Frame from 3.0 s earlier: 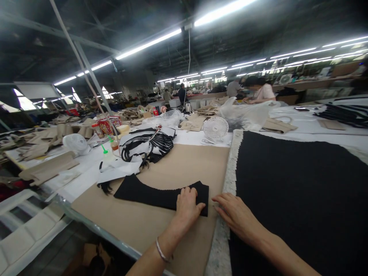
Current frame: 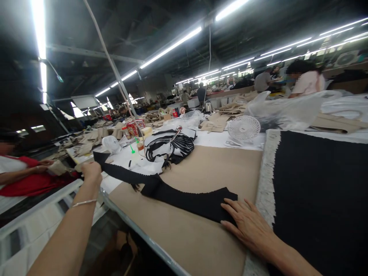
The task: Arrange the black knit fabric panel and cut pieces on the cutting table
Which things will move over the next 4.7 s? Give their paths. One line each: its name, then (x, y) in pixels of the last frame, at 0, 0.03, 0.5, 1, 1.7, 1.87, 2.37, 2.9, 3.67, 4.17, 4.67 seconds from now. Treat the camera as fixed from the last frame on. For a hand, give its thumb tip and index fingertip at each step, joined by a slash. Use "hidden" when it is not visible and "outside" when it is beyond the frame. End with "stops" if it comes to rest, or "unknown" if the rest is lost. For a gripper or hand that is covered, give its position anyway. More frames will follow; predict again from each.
curved black fabric piece: hidden hidden hidden (68, 209) outside outside outside outside outside outside outside
right hand: (222, 221)/(220, 205) (222, 221)/(220, 205) (223, 222)/(220, 205) (220, 219)/(219, 205) outside/(269, 266) outside/(287, 274) outside outside outside outside outside

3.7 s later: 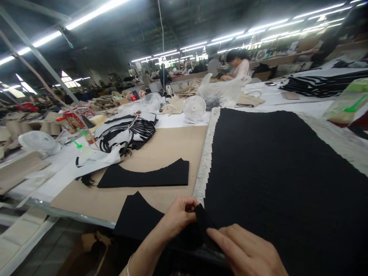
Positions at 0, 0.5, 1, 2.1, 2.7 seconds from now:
left hand: (208, 220)/(203, 216) (192, 209)/(190, 207) (190, 207)/(188, 205) stops
right hand: (231, 240)/(218, 234) (206, 249)/(195, 246) (211, 239)/(200, 245) (218, 232)/(201, 228) (213, 235)/(201, 231)

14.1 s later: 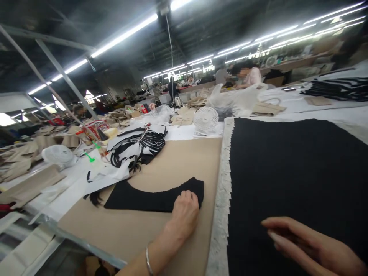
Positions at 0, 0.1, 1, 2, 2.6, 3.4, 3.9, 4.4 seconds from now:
stack of curved black fabric pieces: (154, 201) (154, 201) (141, 198) (131, 194) stops
left hand: (192, 208)/(195, 198) (187, 204)/(193, 197) (163, 182)/(166, 183) (153, 179)/(162, 180) stops

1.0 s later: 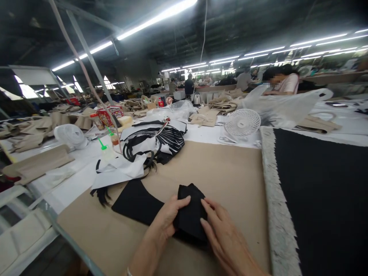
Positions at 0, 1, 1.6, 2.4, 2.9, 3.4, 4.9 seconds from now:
stack of curved black fabric pieces: (162, 212) (152, 205) (153, 206) stops
left hand: (193, 196)/(195, 197) (177, 187)/(187, 190) (180, 189)/(186, 188) stops
right hand: (206, 219)/(201, 201) (179, 227)/(178, 203) (182, 223)/(183, 200) (189, 213)/(185, 216) (190, 209)/(192, 216) (189, 213)/(184, 214) (187, 211)/(187, 214)

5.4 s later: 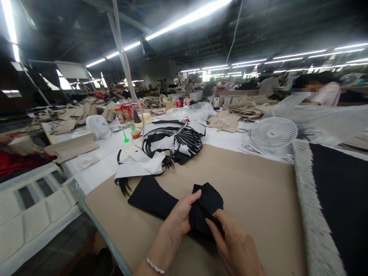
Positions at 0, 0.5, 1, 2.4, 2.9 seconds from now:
stack of curved black fabric pieces: (171, 208) (172, 207) (171, 207) (213, 219) (218, 215)
right hand: (211, 220)/(212, 226) (209, 222)/(212, 228) (207, 222)/(209, 229) (248, 237)/(261, 220) unknown

